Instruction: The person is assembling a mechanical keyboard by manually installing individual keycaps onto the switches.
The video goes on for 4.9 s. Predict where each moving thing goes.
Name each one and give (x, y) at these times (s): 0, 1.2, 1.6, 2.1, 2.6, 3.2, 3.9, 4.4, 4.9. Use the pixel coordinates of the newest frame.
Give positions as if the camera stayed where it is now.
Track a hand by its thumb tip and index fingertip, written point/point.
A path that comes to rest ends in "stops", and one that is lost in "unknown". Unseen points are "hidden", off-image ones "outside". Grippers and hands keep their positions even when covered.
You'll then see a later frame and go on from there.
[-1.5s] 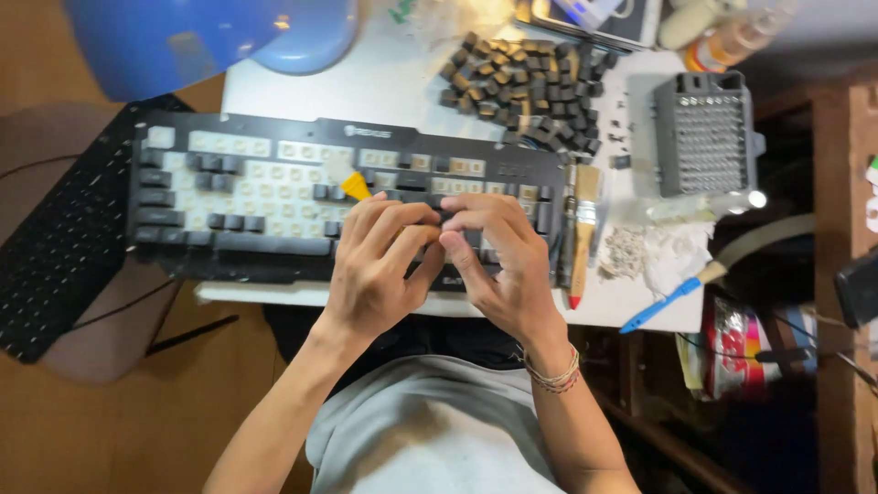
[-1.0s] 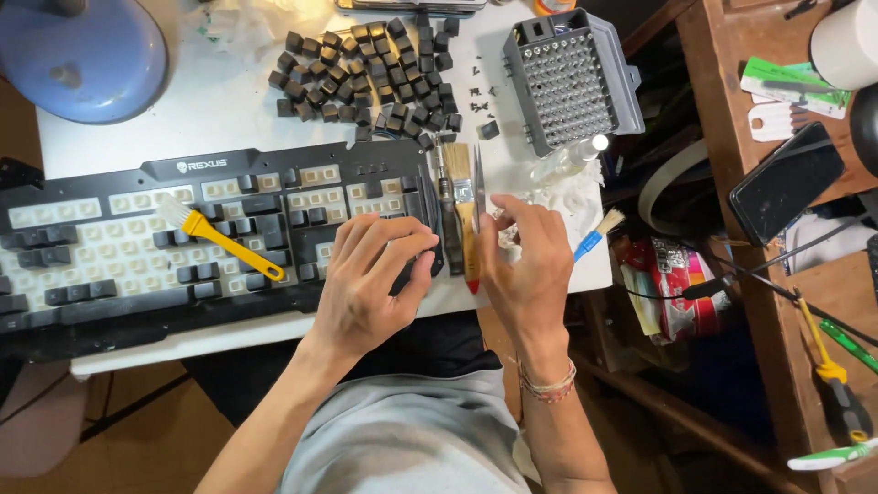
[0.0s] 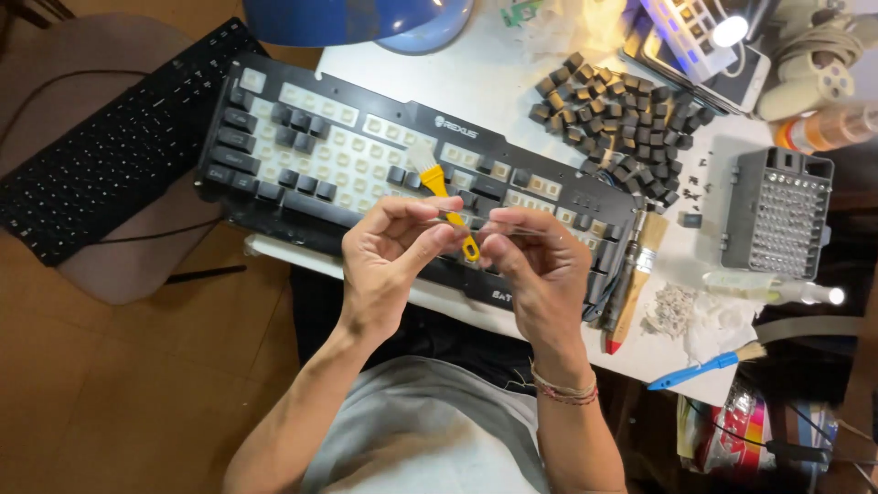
small yellow-handled brush: (447, 207) (447, 207) (447, 207) (447, 207) (447, 207) (447, 207) (447, 207) (447, 207) (423, 185)
metal tweezers: (502, 231) (424, 204) (421, 193) (561, 205) (717, 284) (662, 236) (659, 250) stops
black keycap: hidden hidden hidden hidden hidden hidden hidden (560, 109) (456, 213)
left hand: (447, 228)/(439, 214) (331, 184)/(319, 163) (331, 184)/(321, 162) (440, 203)/(441, 187) (645, 274)/(657, 265) (629, 258)/(634, 253) (524, 100)/(552, 83) (551, 115)/(564, 104) (468, 224)/(451, 199)
right hand: (487, 239)/(496, 216) (406, 203)/(399, 195) (413, 189)/(405, 187) (547, 194)/(548, 199) (741, 281)/(736, 281) (678, 255)/(694, 235) (622, 127)/(611, 107) (592, 149)/(585, 131) (458, 234)/(466, 217)

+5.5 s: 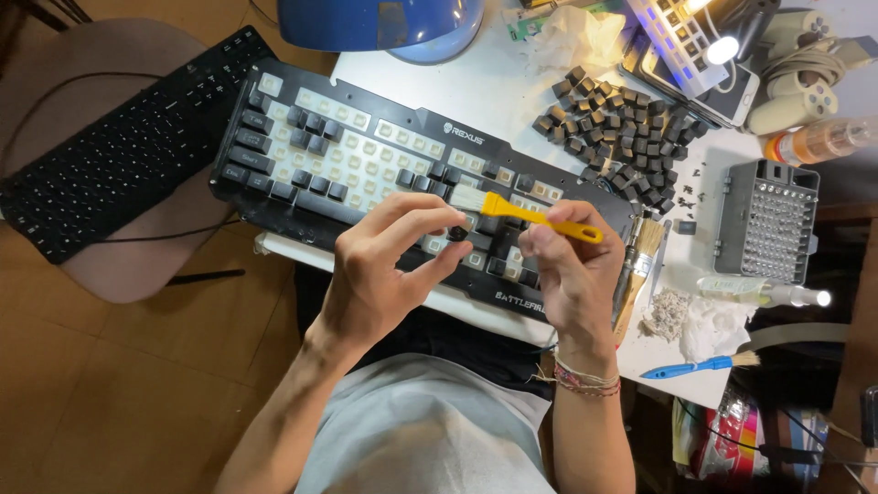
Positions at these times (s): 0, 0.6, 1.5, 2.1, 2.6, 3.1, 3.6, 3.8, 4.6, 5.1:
small yellow-handled brush: (525, 215) (563, 221) (549, 246) (577, 288) (551, 247) (561, 262) (566, 252) (571, 253) (738, 363) (743, 363)
black keycap: (457, 233) (478, 238) (510, 254) (505, 239) (483, 245) (493, 260) (498, 243) (501, 238) (752, 364) (805, 388)
left hand: (469, 243)/(460, 221) (494, 250)/(476, 221) (519, 257)/(508, 240) (501, 243)/(513, 218) (477, 251)/(487, 224) (496, 271)/(497, 246) (501, 257)/(494, 226) (495, 254)/(492, 223) (740, 374)/(752, 350) (800, 401)/(797, 377)
right hand: (538, 230)/(546, 220) (559, 214)/(520, 204) (530, 247)/(507, 249) (507, 248)/(516, 244) (501, 236)/(487, 232) (505, 241)/(504, 233) (534, 240)/(527, 233) (538, 244)/(532, 233) (718, 357)/(694, 343) (709, 365)/(701, 366)

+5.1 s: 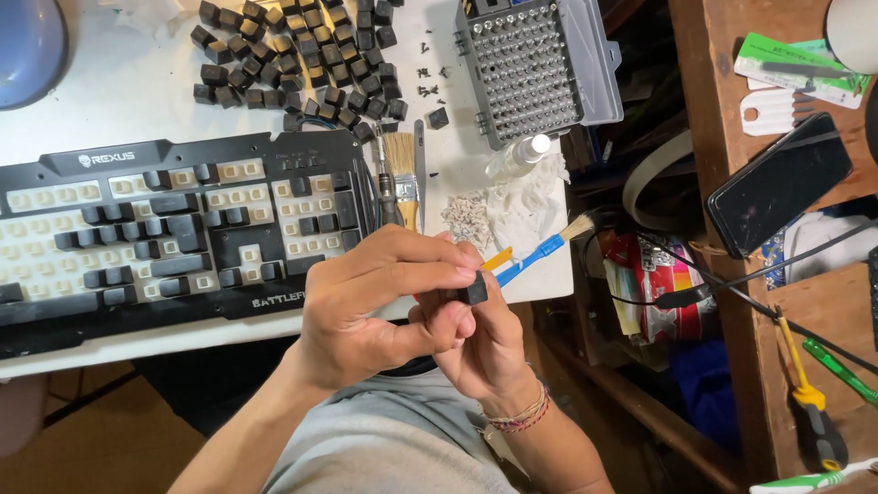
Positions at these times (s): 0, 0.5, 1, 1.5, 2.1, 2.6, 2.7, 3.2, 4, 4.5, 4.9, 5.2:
small yellow-handled brush: (495, 259) (499, 260) (494, 258) (487, 253) (501, 259) (518, 270) (520, 270) (520, 273) (368, 302) (138, 358) outside outside
black keycap: (473, 290) (466, 296) (454, 298) (442, 297) (437, 293) (437, 289) (436, 290) (429, 290) (227, 325) outside outside outside
left hand: (467, 310)/(465, 279) (472, 308)/(450, 294) (469, 327)/(448, 291) (451, 317)/(433, 291) (448, 320)/(414, 296) (447, 318)/(419, 289) (443, 318)/(417, 288) (442, 318)/(411, 286) (245, 351)/(229, 309) outside outside outside
right hand: (468, 277)/(466, 280) (474, 282)/(468, 296) (472, 275)/(459, 280) (468, 273)/(453, 276) (478, 278)/(464, 280) (468, 287)/(468, 280) (467, 288)/(467, 283) (465, 286)/(467, 282) (305, 304)/(322, 293) (84, 377)/(97, 366) outside outside

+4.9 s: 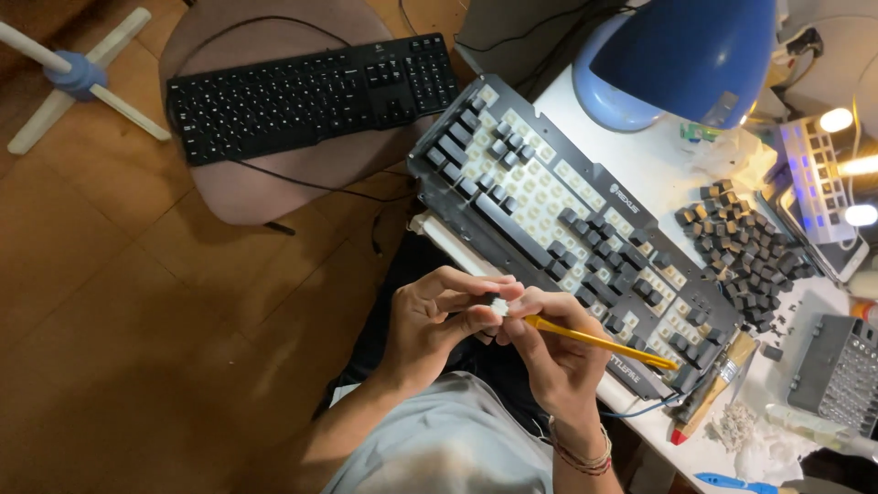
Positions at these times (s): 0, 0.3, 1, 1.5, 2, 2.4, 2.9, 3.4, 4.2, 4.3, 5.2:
small yellow-handled brush: (583, 338) (570, 327) (583, 317) (588, 326) (616, 347) (635, 370) (731, 420) (784, 461) (778, 465) (778, 466) (765, 454)
black keycap: (488, 301) (475, 291) (490, 307) (497, 307) (527, 320) (565, 331) (647, 359) (709, 406) (736, 425) stops
left hand: (498, 314)/(495, 297) (479, 305)/(472, 294) (493, 322)/(486, 303) (498, 321)/(494, 304) (529, 336)/(524, 319) (568, 344)/(559, 324) (652, 383)/(648, 350) (719, 435)/(723, 396) (745, 452)/(753, 416) (742, 449)/(753, 417) (736, 431)/(755, 416)
right hand: (515, 320)/(515, 315) (495, 313)/(495, 305) (513, 303)/(514, 297) (518, 316)/(518, 307) (547, 327)/(549, 319) (566, 351)/(564, 347) (685, 388)/(674, 378) (728, 423)/(732, 399) (721, 423)/(733, 405) (720, 422)/(733, 407) (702, 410)/(724, 395)

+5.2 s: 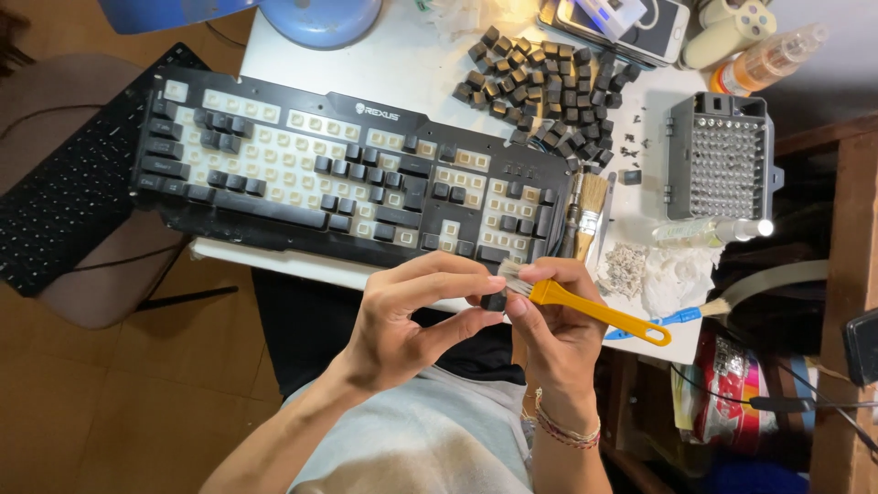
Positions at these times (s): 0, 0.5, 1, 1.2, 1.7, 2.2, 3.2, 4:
small yellow-handled brush: (587, 306) (470, 301) (339, 300) (307, 294) (275, 324) (364, 292) (651, 267) (649, 262)
black keycap: (494, 301) (332, 293) (191, 314) (170, 310) (197, 302) (273, 286) hidden hidden
left hand: (498, 310)/(501, 287) (333, 309)/(339, 275) (199, 323)/(196, 295) (174, 322)/(169, 297) (194, 313)/(205, 297) (283, 301)/(267, 276) (531, 193)/(532, 198) (527, 202)/(535, 199)
right hand: (516, 292)/(531, 267) (410, 295)/(405, 276) (286, 298)/(292, 288) (259, 288)/(263, 286) (224, 322)/(223, 321) (317, 284)/(321, 281) (614, 223)/(613, 220) (610, 218)/(606, 215)

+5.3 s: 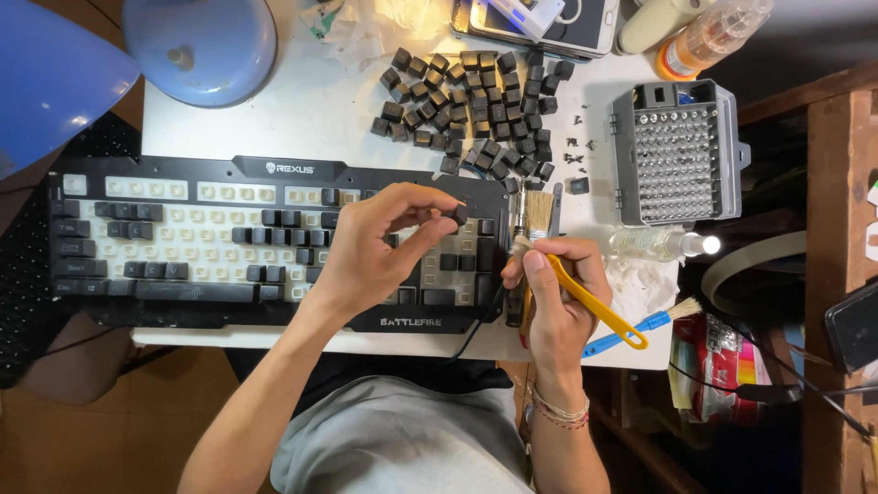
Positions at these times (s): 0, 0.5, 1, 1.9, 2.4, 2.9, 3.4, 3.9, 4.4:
small yellow-handled brush: (587, 296) (585, 296) (585, 296) (580, 297) (579, 295) (578, 292) (575, 292) (575, 292) (536, 270)
left hand: (451, 222)/(455, 205) (451, 240)/(462, 217) (454, 229)/(466, 230) (449, 230)/(459, 242) (455, 221)/(461, 232) (447, 224)/(460, 228) (450, 225)/(462, 226) (448, 243)/(459, 227) (438, 245)/(441, 227)
right hand: (537, 253)/(533, 245) (535, 253)/(532, 245) (536, 253)/(532, 245) (532, 253)/(527, 247) (530, 252)/(528, 247) (530, 251)/(527, 243) (528, 250)/(523, 243) (530, 250)/(525, 241) (488, 236)/(485, 222)

